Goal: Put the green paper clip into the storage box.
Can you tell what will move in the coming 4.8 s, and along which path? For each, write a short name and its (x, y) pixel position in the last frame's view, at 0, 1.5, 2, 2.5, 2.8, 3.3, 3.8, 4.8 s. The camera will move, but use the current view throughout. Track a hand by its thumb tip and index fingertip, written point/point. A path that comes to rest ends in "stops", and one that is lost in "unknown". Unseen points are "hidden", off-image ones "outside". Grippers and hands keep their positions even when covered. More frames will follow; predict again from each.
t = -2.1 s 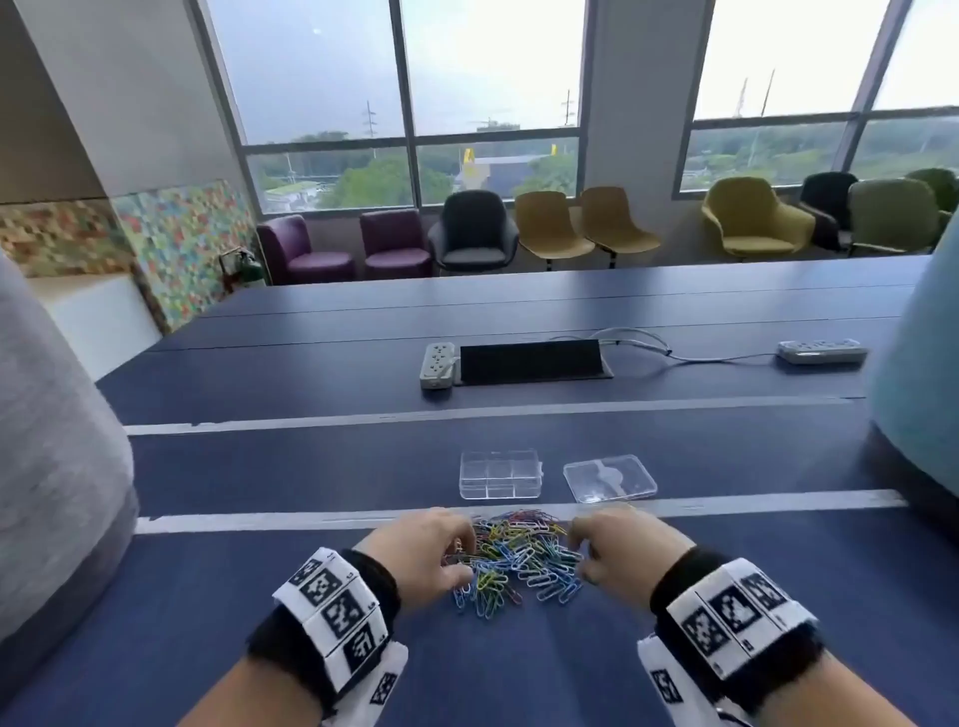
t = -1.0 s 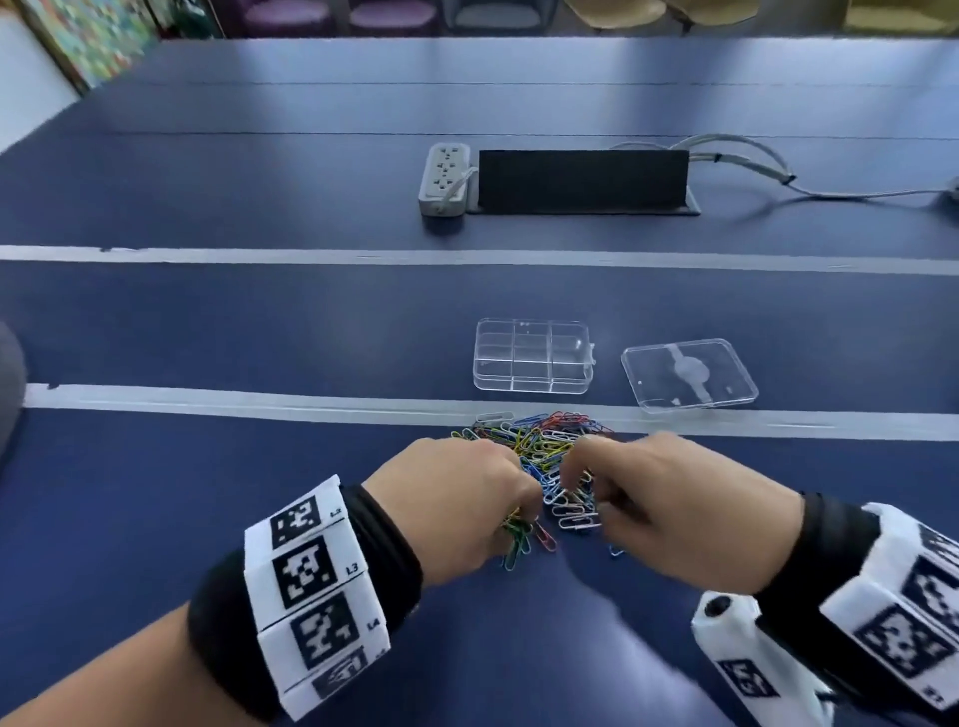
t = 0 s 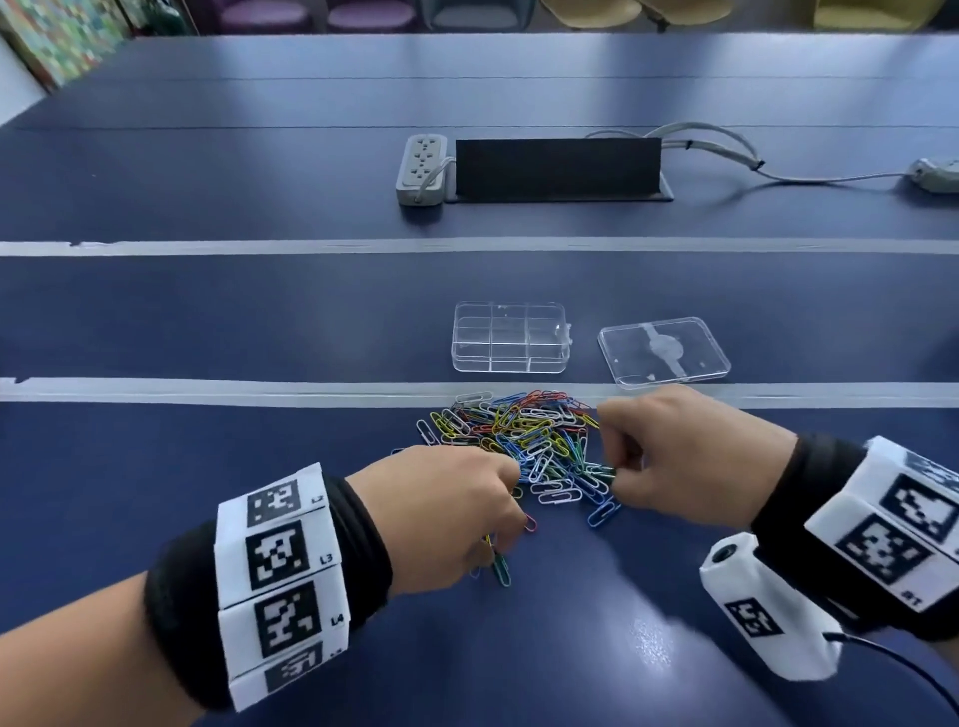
green paper clips: hidden hidden hidden hidden (598, 338) (571, 341) (546, 343) (546, 343)
left hand: (512, 537)/(528, 537) (516, 499)/(525, 491) (496, 487)/(496, 487) (532, 517)/(515, 505) (507, 504)/(501, 502) (499, 517)/(484, 515) (532, 340)/(550, 360) (561, 322)/(576, 325)
right hand: (614, 466)/(619, 465) (589, 422)/(605, 437) (578, 430)/(624, 429) (587, 455)/(565, 466) (596, 345)/(553, 348) (551, 320)/(525, 316) (607, 344)/(573, 354) (607, 413)/(582, 402)

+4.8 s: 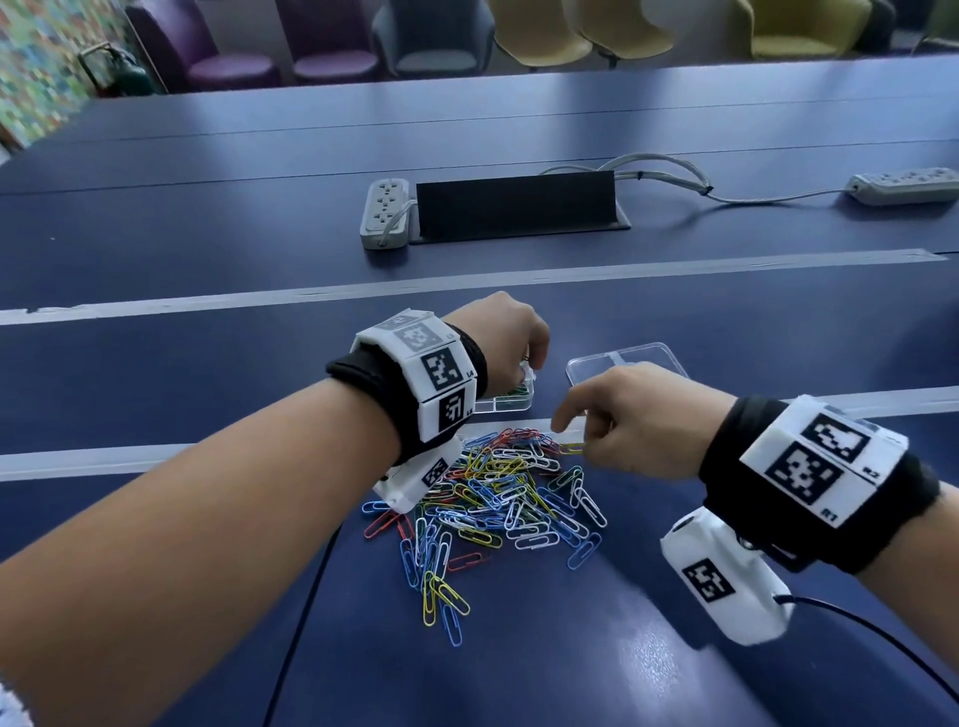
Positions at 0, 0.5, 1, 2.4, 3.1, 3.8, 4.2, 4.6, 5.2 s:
left hand: (525, 359)/(541, 360) (528, 390)/(530, 389) (519, 466)/(494, 467) (473, 494)/(478, 480) (468, 464)/(452, 474) (406, 466)/(408, 453) (394, 469)/(420, 451) (404, 458)/(417, 448) (398, 441)/(425, 456)
right hand: (576, 449)/(551, 439) (546, 440)/(603, 433) (531, 460)/(544, 466) (548, 483)/(528, 488) (508, 487)/(521, 489) (478, 446)/(459, 443) (467, 450)/(477, 446) (460, 456)/(482, 451) (471, 458)/(449, 452)

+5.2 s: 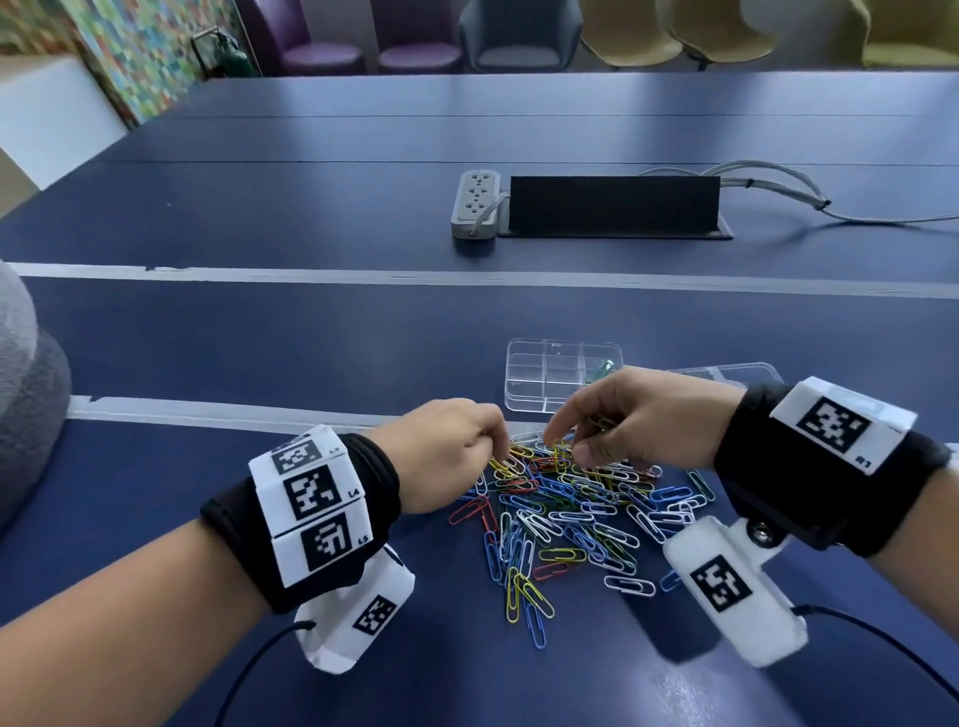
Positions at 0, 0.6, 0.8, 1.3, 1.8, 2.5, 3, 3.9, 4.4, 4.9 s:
bunch of yellow paper clips: hidden (512, 449) (517, 452) (493, 460) (495, 440) (498, 417) (486, 394) hidden hidden hidden
yellow paper clip: hidden hidden (560, 449) (564, 441) (566, 438) (575, 416) (555, 403) (567, 390) (564, 373) (579, 363)
blue paper clip: hidden hidden hidden hidden hidden (562, 431) (555, 385) (553, 397) (557, 388) (570, 381)
left hand: (489, 432)/(513, 451) (512, 447)/(501, 448) (498, 440)/(508, 448) (510, 442)/(516, 448) (565, 452)/(571, 452) (556, 447)/(552, 444) (555, 410)/(541, 417) (546, 413)/(547, 422) (554, 405)/(547, 407) (574, 397)/(563, 403)
right hand: (563, 460)/(542, 451) (566, 459)/(545, 453) (564, 457)/(543, 449) (567, 448)/(552, 435) (561, 424)/(555, 432) (571, 402)/(566, 408) (552, 399)/(555, 421) (573, 403)/(594, 417) (568, 389)/(588, 416) (585, 371)/(591, 410)

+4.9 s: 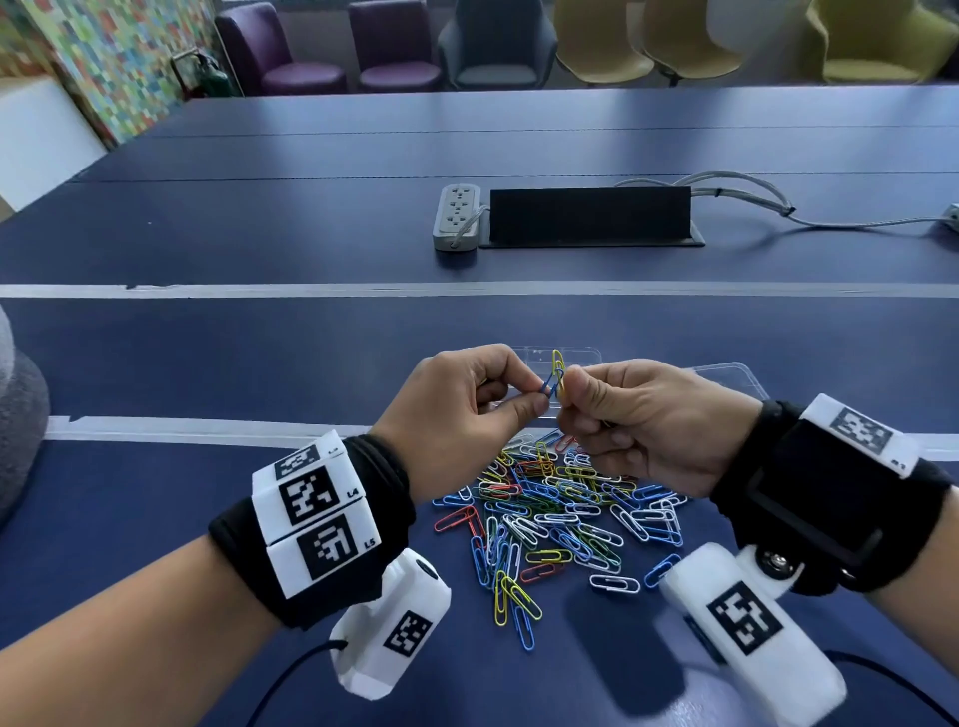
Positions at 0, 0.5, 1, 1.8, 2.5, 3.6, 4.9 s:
yellow paper clip: (557, 366) (567, 373) (550, 374) (531, 361) (524, 350) (523, 398) hidden
blue paper clip: (550, 384) (541, 391) (534, 376) (531, 378) (526, 370) (575, 333) hidden
left hand: (554, 399)/(544, 406) (535, 401)/(532, 408) (529, 394)/(526, 394) (530, 394)/(524, 403) (543, 384)/(536, 386) (522, 393)/(523, 415) (517, 439)/(494, 449)
right hand: (563, 374)/(571, 411) (552, 380)/(564, 411) (569, 378)/(565, 389) (551, 356)/(565, 379) (532, 373)/(529, 374) (574, 334)/(571, 348) (562, 408)/(555, 441)

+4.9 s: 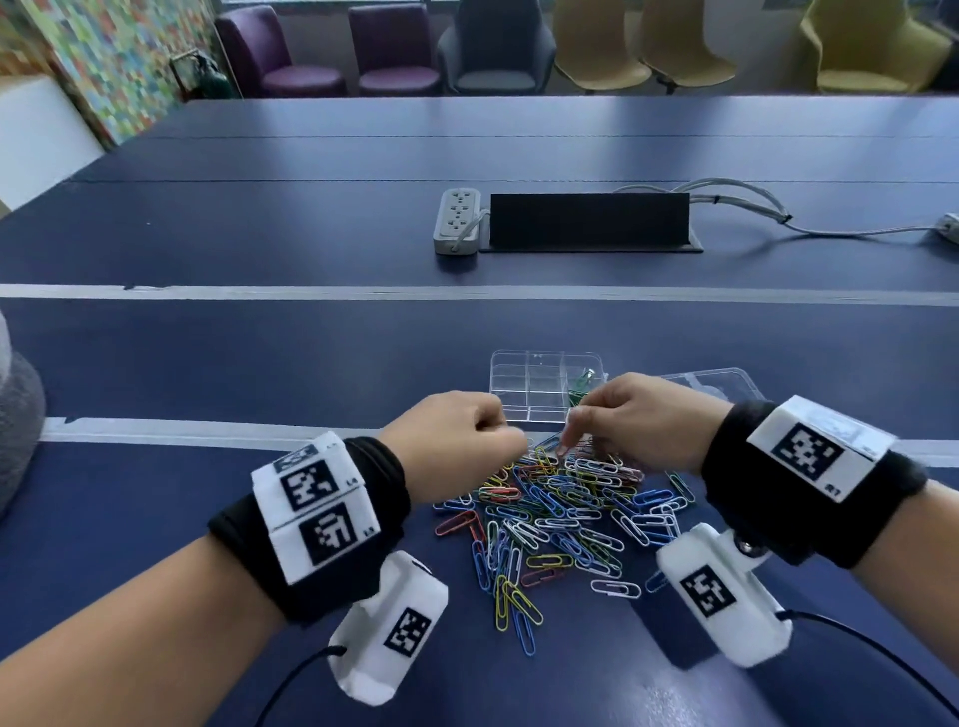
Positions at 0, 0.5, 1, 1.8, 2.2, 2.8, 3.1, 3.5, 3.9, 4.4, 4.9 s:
bunch of yellow paper clips: hidden hidden hidden hidden hidden hidden hidden (599, 397) (576, 396) (548, 396) (548, 396)
left hand: (520, 443)/(497, 453) (465, 435)/(487, 412) (512, 454)/(517, 442) (510, 447)/(500, 457) (503, 413)/(489, 431) (502, 379)/(496, 393) (484, 384)/(477, 387) (495, 406)/(520, 403) (471, 381)/(501, 375) (497, 369)/(531, 369) (538, 373)/(569, 386)
right hand: (564, 412)/(557, 445) (565, 459)/(563, 456) (563, 454)/(557, 456) (565, 434)/(563, 443) (562, 450)/(556, 445) (569, 446)/(578, 461) (604, 414)/(600, 401) (583, 380)/(559, 380) (569, 356)/(523, 371) (544, 372)/(526, 360) (624, 348)/(593, 340)

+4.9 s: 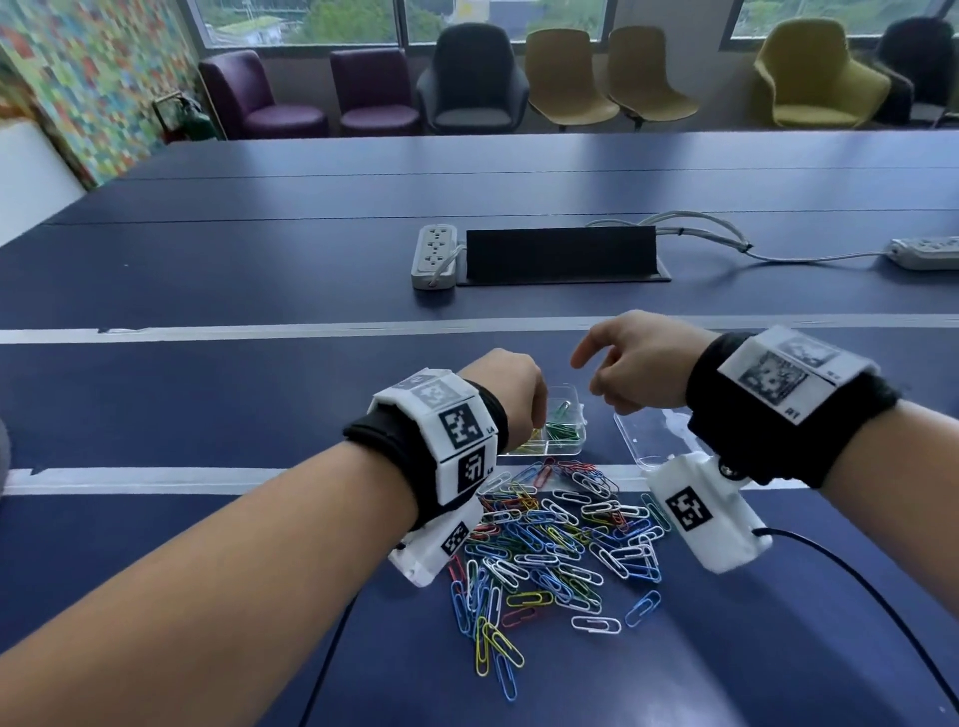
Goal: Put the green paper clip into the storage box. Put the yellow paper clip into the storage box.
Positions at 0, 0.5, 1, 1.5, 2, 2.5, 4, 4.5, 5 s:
red paper clip: hidden hidden hidden hidden hidden (582, 479) (578, 474) (573, 475) (559, 447)
left hand: (515, 407)/(545, 418) (535, 420)/(554, 406) (530, 429)/(553, 407) (525, 410)/(539, 420) (524, 424)/(534, 392) (513, 443)/(505, 429) (502, 483)/(498, 490) (508, 447)/(516, 460) (569, 460)/(554, 469)
right hand: (597, 380)/(567, 373) (572, 402)/(557, 403) (566, 396)/(547, 406) (558, 394)/(530, 405) (554, 397)/(563, 408) (547, 403)/(558, 411) (562, 462)/(563, 461) (553, 447)/(557, 452) (555, 413)/(552, 417)

